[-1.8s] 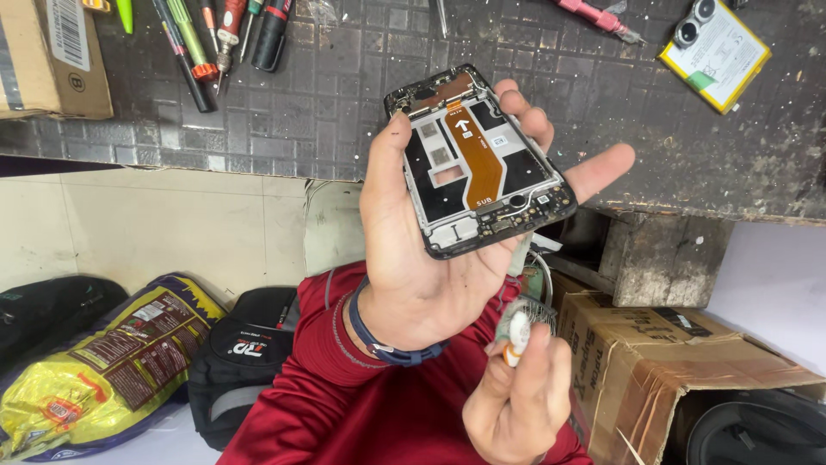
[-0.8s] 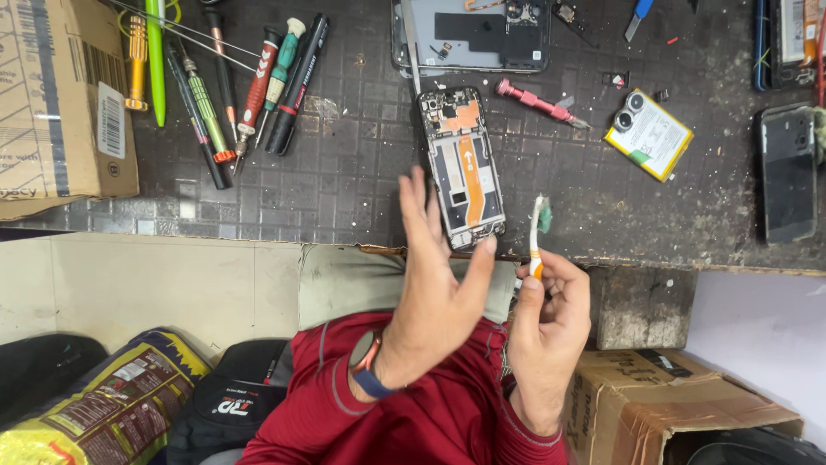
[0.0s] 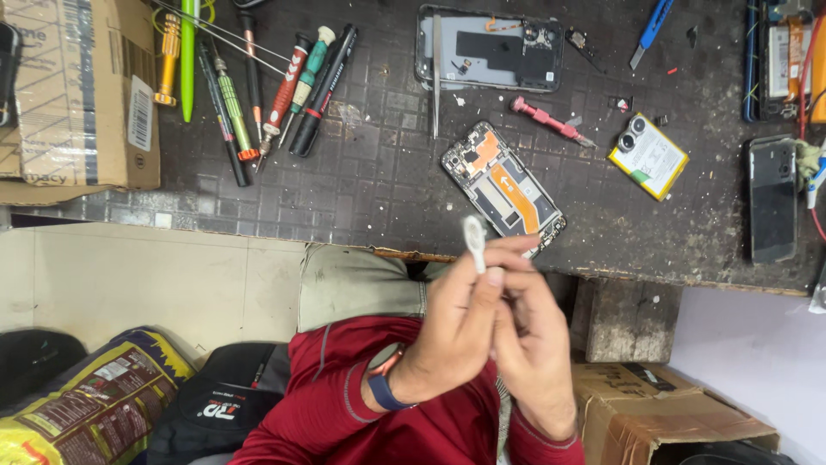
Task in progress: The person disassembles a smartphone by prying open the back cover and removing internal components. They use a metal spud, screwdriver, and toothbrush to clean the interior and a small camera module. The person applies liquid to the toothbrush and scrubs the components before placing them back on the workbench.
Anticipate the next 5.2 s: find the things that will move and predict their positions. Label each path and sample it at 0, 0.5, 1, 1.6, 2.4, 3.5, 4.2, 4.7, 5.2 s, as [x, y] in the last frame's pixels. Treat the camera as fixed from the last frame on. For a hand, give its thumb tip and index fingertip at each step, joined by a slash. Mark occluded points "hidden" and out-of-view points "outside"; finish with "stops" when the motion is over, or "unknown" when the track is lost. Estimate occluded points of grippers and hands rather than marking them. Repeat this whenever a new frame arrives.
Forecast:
orange and white toothbrush: [485, 284] [429, 271] [439, 254] [457, 258] [469, 265] [474, 262] [470, 258] [450, 255] [457, 259]
white plastic bottle: hidden outside [553, 0] [536, 85] [546, 106] [549, 115] [553, 111] hidden hidden
left hand: [489, 274]/[508, 252] [422, 244]/[447, 196] [461, 250]/[457, 195] [461, 251]/[467, 196] [473, 250]/[482, 197] [479, 253]/[485, 197] [475, 251]/[481, 193] [455, 255]/[456, 195] [462, 254]/[462, 202]

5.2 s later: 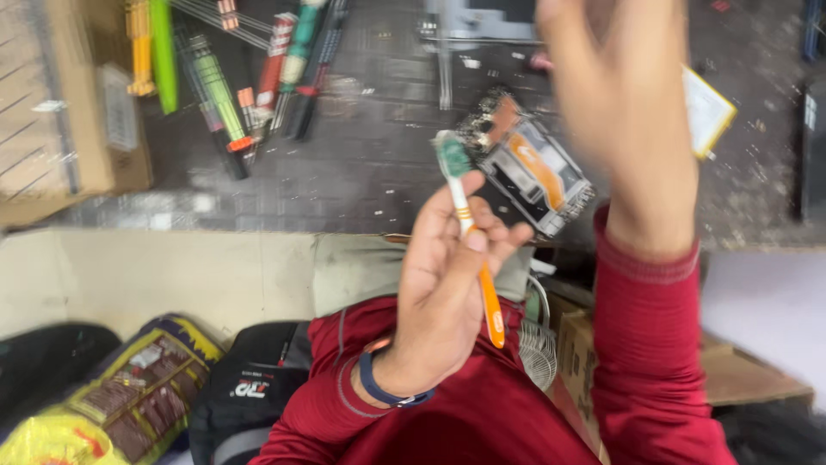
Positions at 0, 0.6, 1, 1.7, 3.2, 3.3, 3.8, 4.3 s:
opened smartphone with orange flex cable: [527, 164] [527, 164] [507, 161] [578, 227] [566, 225] stops
orange and white toothbrush: [474, 239] [607, 290] [601, 288] [618, 310] [609, 325] [578, 339] [591, 330] [583, 330]
left hand: [479, 234]/[476, 176] [574, 280]/[608, 200] [527, 249]/[594, 176] [595, 250]/[628, 211] [572, 278]/[603, 256] [570, 284]/[600, 255] stops

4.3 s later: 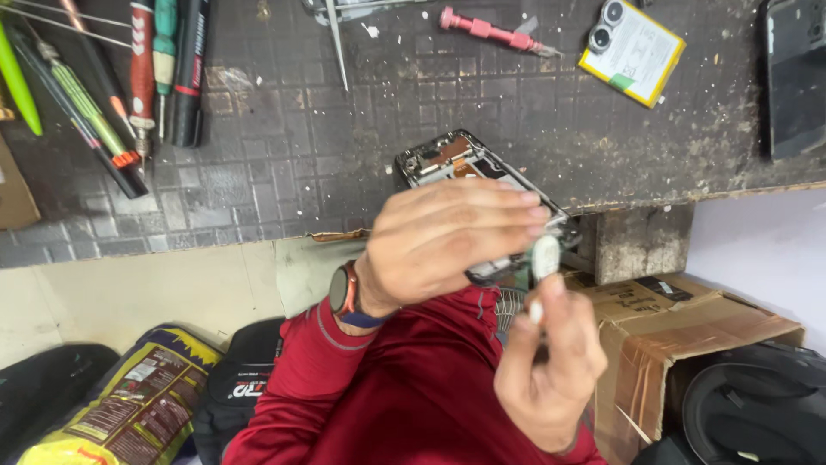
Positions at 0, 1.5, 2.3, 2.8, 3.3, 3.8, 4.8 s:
opened smartphone with orange flex cable: [483, 203] [479, 203] [475, 202] [478, 203] [480, 202] [482, 202] [463, 185]
orange and white toothbrush: [537, 305] [544, 304] [553, 303] [562, 309] [534, 312] [572, 342] [521, 305]
left hand: [502, 268]/[526, 230] [502, 255]/[516, 230] [503, 259]/[515, 232] [504, 260]/[514, 232] [503, 259]/[516, 229] [503, 260]/[523, 232] [494, 255]/[489, 239]
right hand: [532, 311]/[550, 280] [535, 316]/[549, 279] [540, 314]/[571, 275] [539, 315]/[580, 281] [520, 317]/[540, 286] [544, 345]/[595, 318] [524, 320]/[547, 287]

